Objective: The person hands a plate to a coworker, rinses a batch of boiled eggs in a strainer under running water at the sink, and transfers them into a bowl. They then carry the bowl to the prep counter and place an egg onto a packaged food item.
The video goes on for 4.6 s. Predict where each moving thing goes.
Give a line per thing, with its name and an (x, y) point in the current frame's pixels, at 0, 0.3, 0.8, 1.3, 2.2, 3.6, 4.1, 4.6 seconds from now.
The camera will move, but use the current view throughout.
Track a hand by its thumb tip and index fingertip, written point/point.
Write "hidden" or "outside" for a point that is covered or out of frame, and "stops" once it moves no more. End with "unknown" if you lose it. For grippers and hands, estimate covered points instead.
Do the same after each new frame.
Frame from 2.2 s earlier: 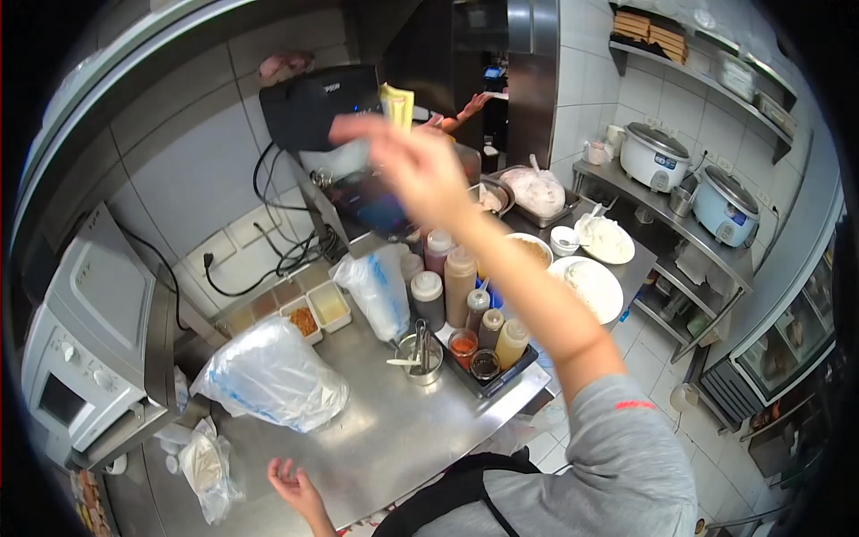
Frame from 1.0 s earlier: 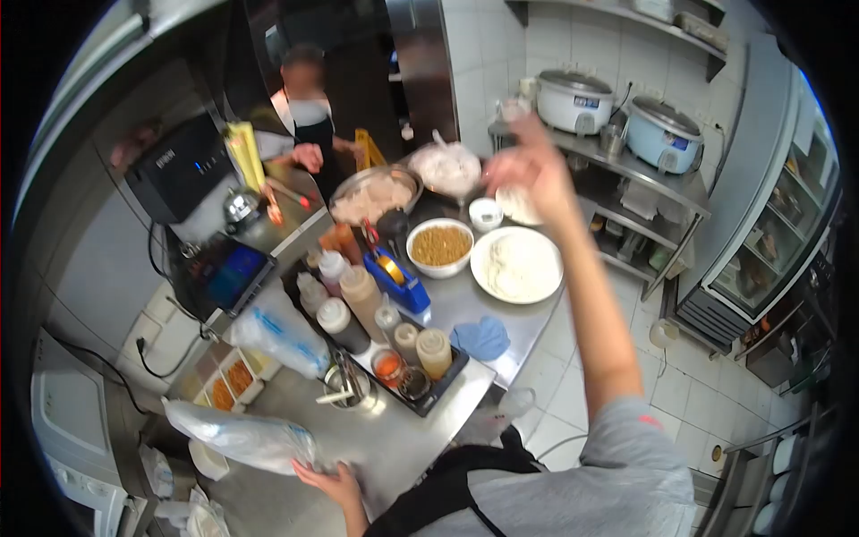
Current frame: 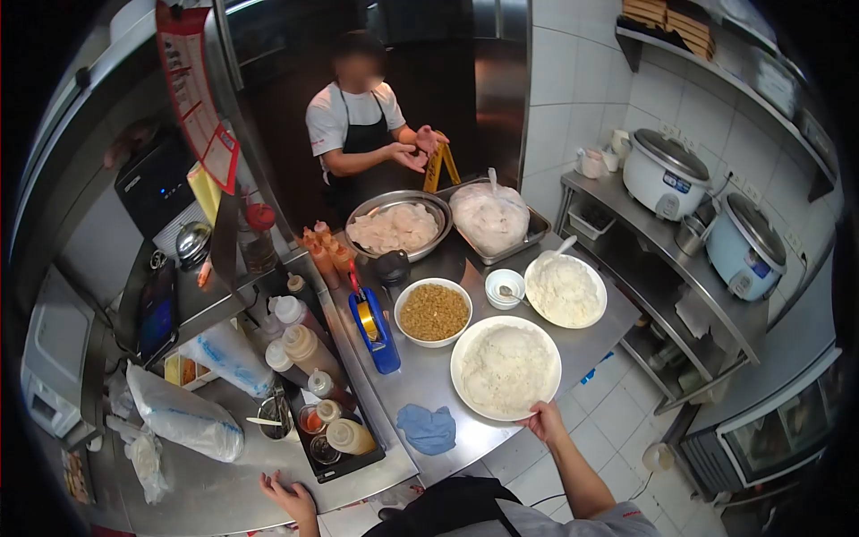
large white plate of flour: (506, 368) (513, 382) (490, 291) (434, 218) (314, 195) hidden hidden hidden
large clear plastic bag with blue print: (184, 416) (184, 416) (184, 416) (184, 416) (184, 416) (145, 419) (146, 438) (121, 432)
smaller clear plastic bag with blue print: (228, 357) (228, 357) (228, 357) (228, 357) (228, 357) (205, 417) (193, 427) (199, 426)
left hand: (292, 488)/(277, 474) (291, 488)/(279, 475) (290, 488)/(278, 476) (289, 489)/(276, 477) (285, 488)/(265, 478) (200, 446)/(172, 420) (207, 451)/(179, 440) outside
right hand: (532, 408)/(530, 387) (541, 426)/(542, 401) (533, 339)/(530, 310) (461, 245)/(455, 235) (373, 288)/(343, 270) (164, 401)/(164, 391) (198, 494)/(191, 443) (571, 524)/(635, 506)

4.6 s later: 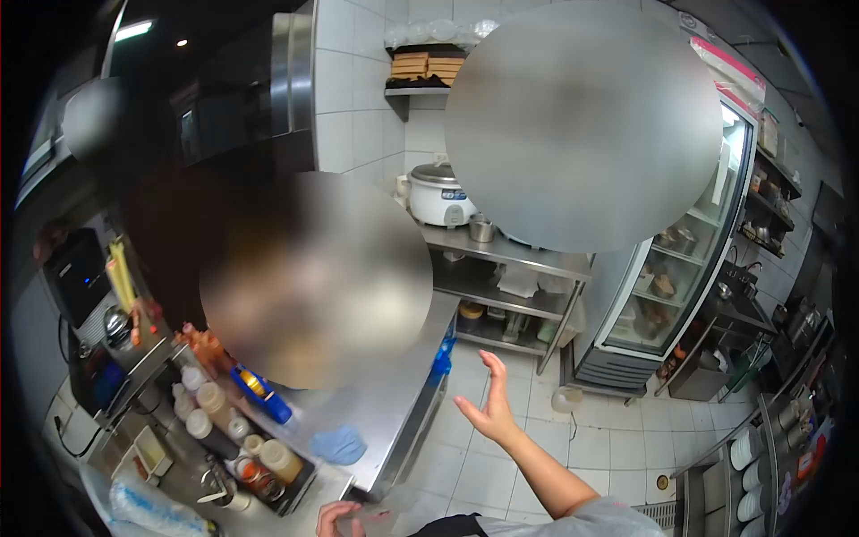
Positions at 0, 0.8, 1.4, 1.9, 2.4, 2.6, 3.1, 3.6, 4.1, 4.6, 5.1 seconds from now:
left hand: (354, 517)/(349, 509) (438, 332)/(441, 329) (471, 243)/(475, 239) (448, 224)/(450, 223) (456, 205)/(457, 202) (461, 194)/(463, 192) (491, 162)/(495, 158) (484, 102)/(487, 90) (479, 103)/(476, 96) (587, 182)/(589, 181) (623, 267)/(625, 267)
right hand: (458, 398)/(486, 356) (514, 240)/(508, 219) (537, 158)/(534, 151) (495, 101)/(497, 93) (492, 75)/(492, 70) (492, 69)/(496, 62) (493, 94)/(494, 74) (496, 84)/(493, 80) (502, 123)/(501, 109) (619, 221)/(620, 219) (674, 269)/(673, 270)

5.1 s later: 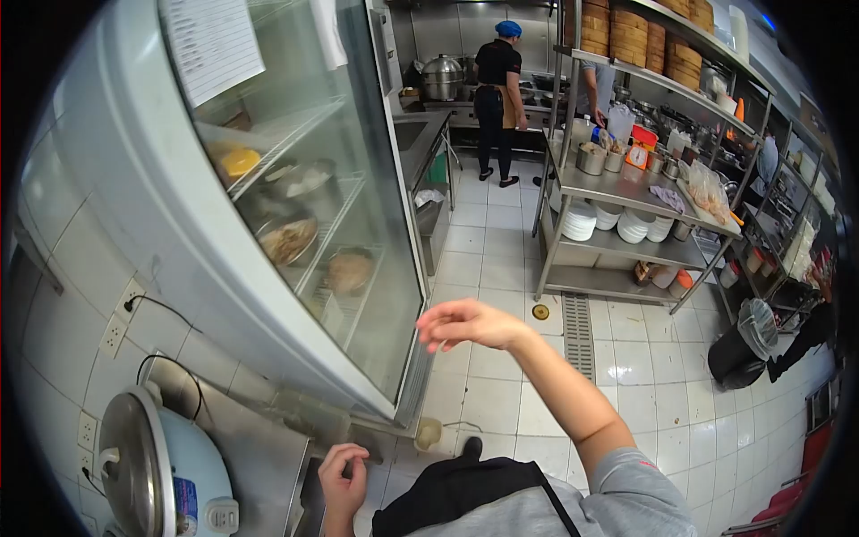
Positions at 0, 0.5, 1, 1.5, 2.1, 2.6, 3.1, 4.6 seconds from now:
large perforated steel colander: hidden (357, 54) (357, 54) (357, 54) (357, 54) (354, 56) (340, 57) (341, 65)
left hand: (360, 457)/(364, 453) (455, 284)/(460, 280) (465, 194)/(469, 189) (442, 106)/(444, 100) (416, 118)/(415, 115) (407, 110)/(406, 110) (415, 108)/(414, 108) (423, 114)/(422, 113)
right hand: (442, 333)/(429, 329) (591, 287)/(593, 285) (544, 227)/(543, 226) (499, 176)/(496, 177) (389, 54)/(387, 54) (373, 49)/(374, 43) (364, 44)/(358, 44) (416, 112)/(409, 117)

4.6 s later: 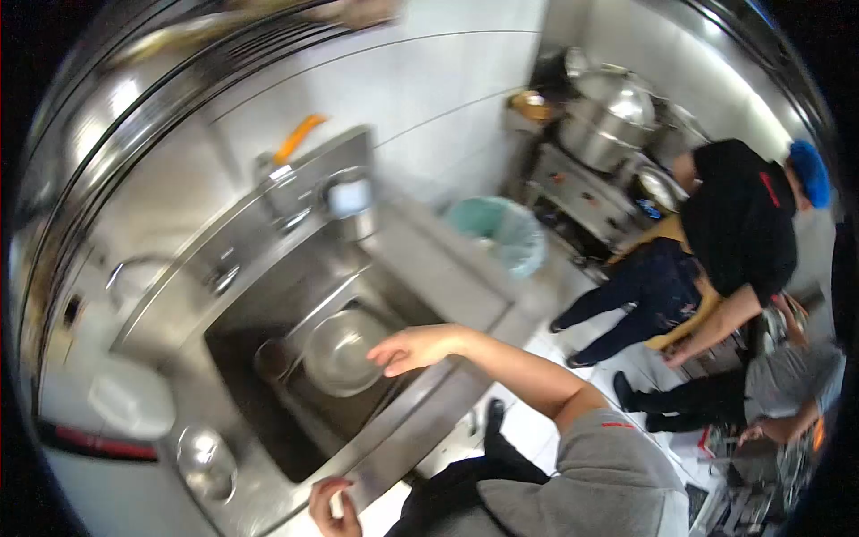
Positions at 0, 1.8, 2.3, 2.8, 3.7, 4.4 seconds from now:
frying pan with black handle: (658, 185) (658, 185) (658, 185) (658, 185) (649, 197) (576, 191)
batch of white boiled eggs: hidden (656, 190) (656, 190) (656, 190) (646, 201) (581, 196)

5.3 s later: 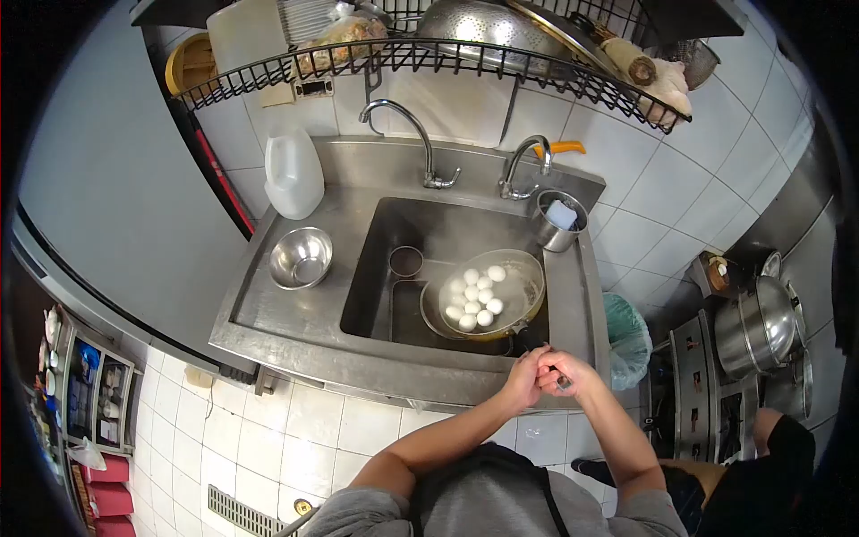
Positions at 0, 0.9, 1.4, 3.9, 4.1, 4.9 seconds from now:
frying pan with black handle: (491, 294) (479, 269) (533, 272) hidden (677, 392) hidden
batch of white boiled eggs: (474, 297) (450, 309) stops
left hand: (545, 345)/(549, 351) (512, 316)/(538, 323) (581, 375)/(583, 376) unknown
right hand: (538, 363)/(549, 369) (520, 332)/(530, 333) (579, 387)/(578, 392) unknown

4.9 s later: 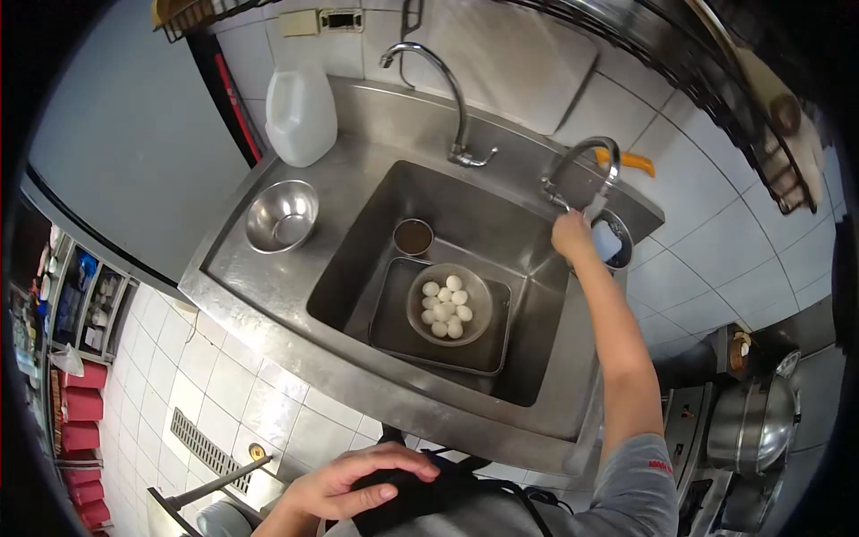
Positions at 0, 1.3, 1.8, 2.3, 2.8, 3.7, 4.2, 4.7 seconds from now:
round mesh strainer: (448, 305) (448, 305) (448, 305) (448, 305) (448, 305) (459, 311) (454, 308) (487, 291)
batch of white boiled eggs: (446, 306) (446, 306) (446, 306) (446, 306) (446, 306) (453, 317) (449, 316) (474, 291)
chrome gooseneck faucet with lever: (584, 154) (565, 145) stops
left hand: (397, 494)/(428, 471) (355, 448)/(376, 421) (332, 378)/(346, 360) (327, 376)/(339, 359) (463, 235)/(472, 228) (523, 220)/(519, 220) (515, 230)/(514, 232) (541, 228)/(533, 223)
right hand: (559, 226)/(562, 229) (505, 215)/(487, 212) (504, 224)/(489, 225) (500, 219)/(487, 224) (481, 173)/(488, 194) (474, 328)/(477, 327) (475, 317)/(480, 316) (515, 314)/(517, 315)

